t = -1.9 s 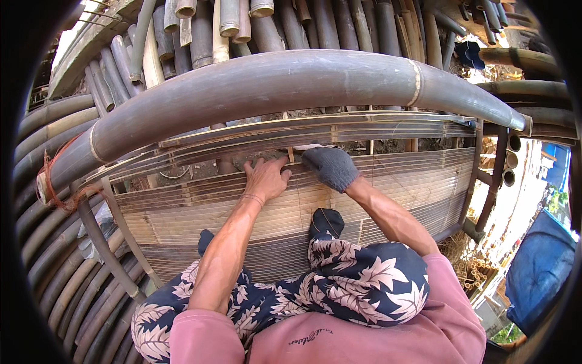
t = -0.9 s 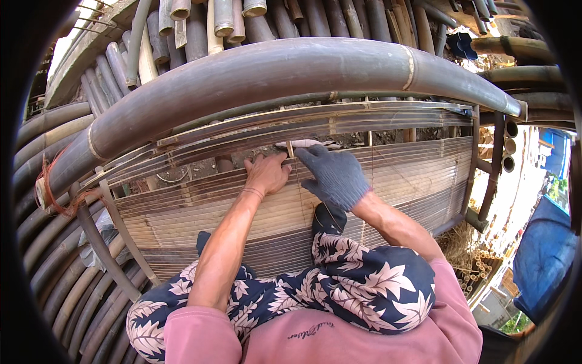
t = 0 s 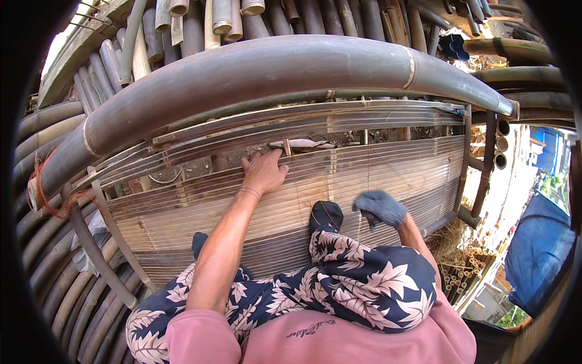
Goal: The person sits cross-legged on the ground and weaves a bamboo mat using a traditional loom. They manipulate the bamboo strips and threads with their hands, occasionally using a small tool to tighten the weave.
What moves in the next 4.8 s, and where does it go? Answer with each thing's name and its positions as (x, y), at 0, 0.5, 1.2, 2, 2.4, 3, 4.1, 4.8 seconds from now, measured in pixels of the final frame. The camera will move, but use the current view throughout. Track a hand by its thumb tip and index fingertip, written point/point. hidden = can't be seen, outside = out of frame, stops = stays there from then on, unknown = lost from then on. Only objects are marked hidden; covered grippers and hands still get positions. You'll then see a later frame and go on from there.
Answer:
thin brown binding cord: (358, 218) (365, 175) (378, 211) (332, 160) (304, 164) (312, 171) hidden hidden
left hand: (285, 167)/(279, 153) (286, 171)/(277, 153) (308, 169)/(316, 156) (319, 190)/(315, 175) (283, 161)/(277, 165) (283, 163)/(280, 159) (163, 199)/(162, 195) (132, 203)/(122, 192)
right hand: (360, 199)/(355, 205) (313, 175)/(318, 148) (436, 239)/(432, 242) (340, 131)/(332, 140) (310, 171)/(318, 178) (314, 184)/(318, 189) (448, 174)/(452, 172) (166, 204)/(181, 199)

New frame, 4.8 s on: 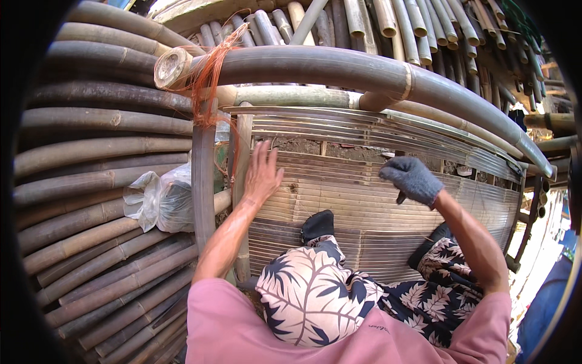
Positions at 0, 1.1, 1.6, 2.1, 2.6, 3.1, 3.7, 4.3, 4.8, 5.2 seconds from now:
thin brown binding cord: hidden (406, 191) (363, 154) (314, 160) (315, 158) (318, 157) (332, 164) (318, 168) (332, 164) (332, 151)
left hand: (286, 164)/(280, 147) (148, 201)/(121, 179) (289, 148)/(287, 148) (309, 155)/(302, 160) (313, 154)/(305, 156) (313, 153)/(314, 154) (312, 145)/(312, 143) (316, 158)/(310, 161) (317, 161)/(314, 154) (316, 162)/(315, 160)
right hand: (380, 169)/(380, 173) (430, 211)/(426, 198) (435, 157)/(436, 160) (324, 162)/(324, 165) (321, 152)/(322, 156) (324, 160)/(328, 146) (495, 282)/(496, 286) (441, 225)/(450, 207) (344, 167)/(347, 163) (348, 146)/(339, 149)

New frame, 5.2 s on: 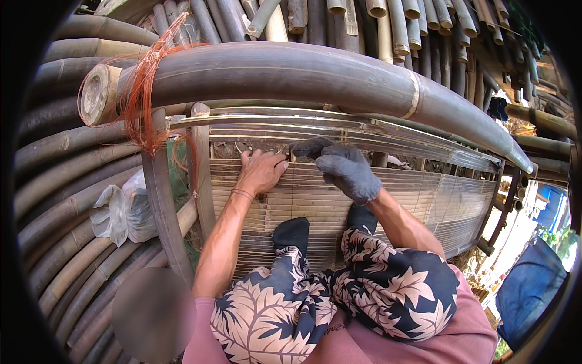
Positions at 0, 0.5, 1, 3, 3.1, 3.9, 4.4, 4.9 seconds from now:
thin brown binding cord: (305, 164) (282, 183) hidden (288, 156) (289, 156) (342, 176) (371, 159) (275, 161)
left hand: (285, 164)/(283, 159) (287, 162)/(285, 159) (262, 154)/(258, 137) (278, 148)/(276, 147) (281, 153)/(279, 152) (344, 165)/(340, 154) (345, 139)/(345, 135) (273, 150)/(270, 148)
right hand: (324, 160)/(312, 160) (294, 193)/(304, 198) (365, 156)/(367, 159) (297, 162)/(301, 155) (296, 164)/(300, 154) (423, 295)/(426, 291) (395, 177)/(399, 177) (406, 191)/(414, 177)

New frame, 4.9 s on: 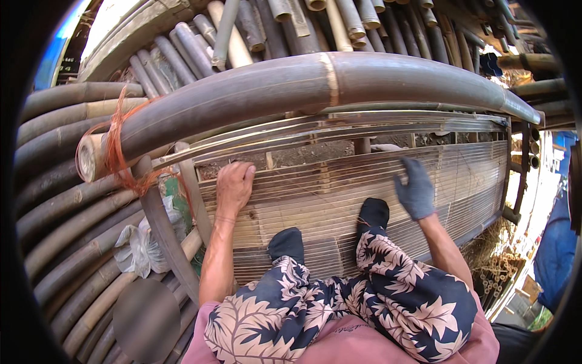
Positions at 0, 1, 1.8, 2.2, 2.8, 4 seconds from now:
thin brown binding cord: hidden hidden hidden hidden (445, 170) (426, 165)
thin brown binding cord: (258, 177) (289, 178) hidden hidden hidden hidden
left hand: (253, 168)/(251, 166) (268, 167)/(263, 175) (319, 259)/(321, 252) (341, 205)/(339, 194) (416, 152)/(417, 147) (418, 151)/(416, 156)
right hand: (400, 178)/(406, 161) (296, 177)/(310, 181) (405, 179)/(402, 186) (423, 163)/(425, 158) (478, 190)/(468, 192) (441, 178)/(435, 172)

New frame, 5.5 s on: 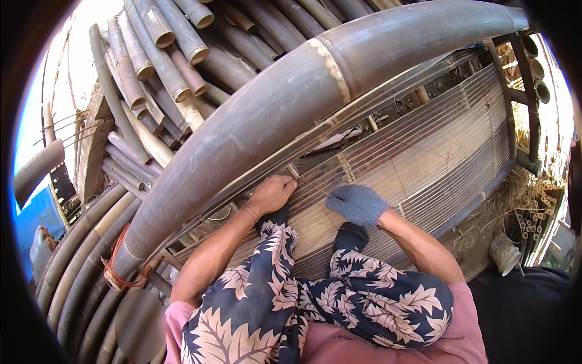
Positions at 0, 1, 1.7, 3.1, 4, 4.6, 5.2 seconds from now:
thin brown binding cord: (314, 191) (344, 202) hidden hidden hidden hidden hidden
thin brown binding cord: hidden hidden (390, 171) (412, 129) (381, 149) (381, 138) (417, 162)
left hand: (295, 183)/(289, 187) (331, 210)/(319, 206) (381, 140)/(379, 135) (346, 139)/(344, 130) (373, 143)/(372, 144) (371, 129)/(370, 131) (401, 107)/(382, 102)
right hand: (331, 199)/(336, 197) (334, 214)/(339, 215) (437, 224)/(450, 215) (470, 121)/(469, 123) (393, 157)/(390, 149) (389, 146)/(393, 124) (510, 258)/(510, 257)

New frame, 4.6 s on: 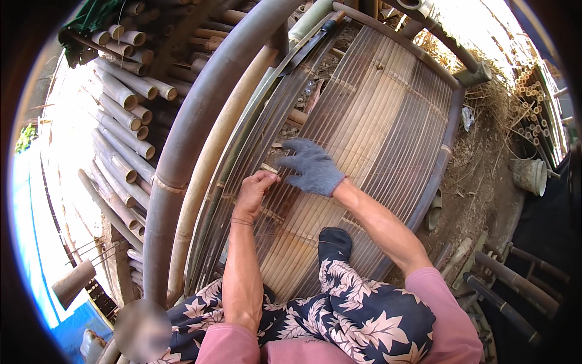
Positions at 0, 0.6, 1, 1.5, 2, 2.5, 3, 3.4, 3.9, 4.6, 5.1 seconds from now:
thin brown binding cord: (280, 178) (329, 175) (300, 185) (310, 173) (308, 210) (327, 178) (343, 150) (343, 150) hidden hidden hidden
thin brown binding cord: hidden hidden hidden hidden hidden (386, 67) (386, 67) (391, 71) (397, 40) (341, 70) (366, 44)
left hand: (274, 175)/(278, 176) (269, 148)/(262, 152) (254, 194)/(249, 193) (301, 185)/(297, 172) (310, 205)/(292, 206) (345, 136)/(335, 119) (301, 12)/(293, 10) (299, 7)/outside (370, 72)/(368, 69) (336, 73)/(334, 83) (338, 60)/(340, 64)
right hand: (290, 180)/(285, 160) (523, 181)/(524, 179) (346, 168)/(348, 151) (329, 165)/(331, 180) (325, 211)/(333, 215) (388, 186)/(386, 196) (464, 150)/(467, 141) (402, 89)/(404, 84) (422, 58)/(419, 64) (342, 72)/(342, 75) (399, 54)/(394, 57)

